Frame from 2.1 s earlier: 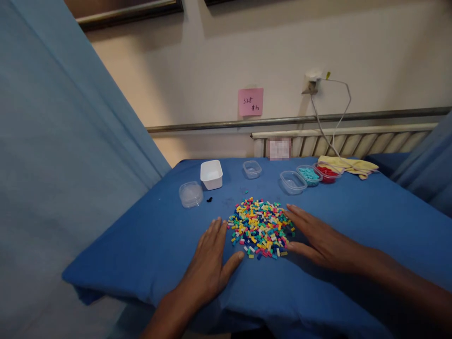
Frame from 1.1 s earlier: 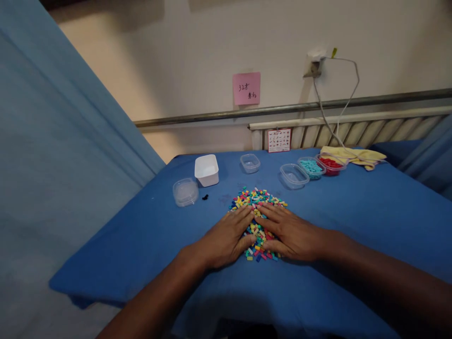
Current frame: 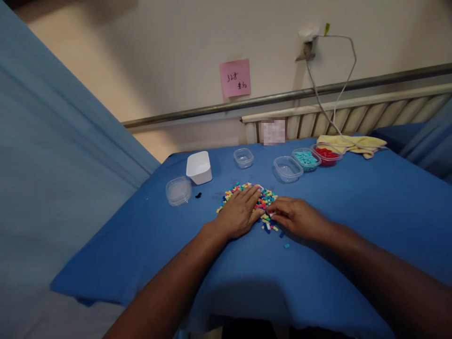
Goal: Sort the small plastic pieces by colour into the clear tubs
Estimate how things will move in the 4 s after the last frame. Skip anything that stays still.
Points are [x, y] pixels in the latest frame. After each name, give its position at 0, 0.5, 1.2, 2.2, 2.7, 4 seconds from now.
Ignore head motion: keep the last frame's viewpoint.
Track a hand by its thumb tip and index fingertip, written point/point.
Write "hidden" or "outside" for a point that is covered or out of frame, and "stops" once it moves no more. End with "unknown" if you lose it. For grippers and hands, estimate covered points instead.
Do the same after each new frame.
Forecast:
left hand: [265, 213]/[262, 193] [274, 252]/[273, 217] [255, 197]/[259, 183] [244, 201]/[248, 189] [250, 207]/[250, 191] [226, 180]/[232, 188]
right hand: [272, 216]/[266, 217] [279, 205]/[272, 204] [284, 216]/[275, 216] [279, 246]/[259, 228] [278, 228]/[270, 226] [278, 232]/[272, 230]

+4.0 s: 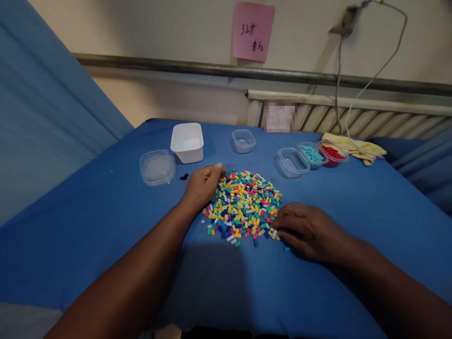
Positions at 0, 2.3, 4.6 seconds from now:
small pink plastic piece: hidden [292, 196] [286, 167]
right hand: [280, 234]/[272, 231] [294, 198]/[293, 197] [277, 227]/[272, 230]

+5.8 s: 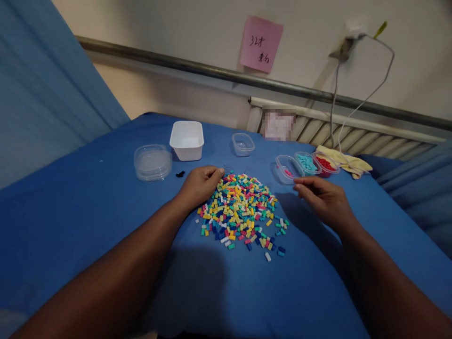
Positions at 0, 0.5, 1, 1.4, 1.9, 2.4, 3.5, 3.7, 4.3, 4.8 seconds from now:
right hand: [296, 187]/[293, 183] [268, 257]/[266, 252] [270, 243]/[268, 248] [259, 238]/[251, 240] [260, 236]/[254, 240] [259, 236]/[258, 241] [241, 248]/[239, 239] [241, 244]/[237, 240] [240, 248]/[238, 251] [238, 254]/[233, 252]

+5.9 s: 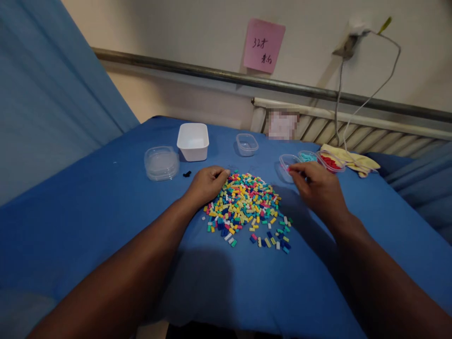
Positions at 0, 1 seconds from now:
right hand: [291, 176]/[287, 174] [260, 247]/[252, 248]

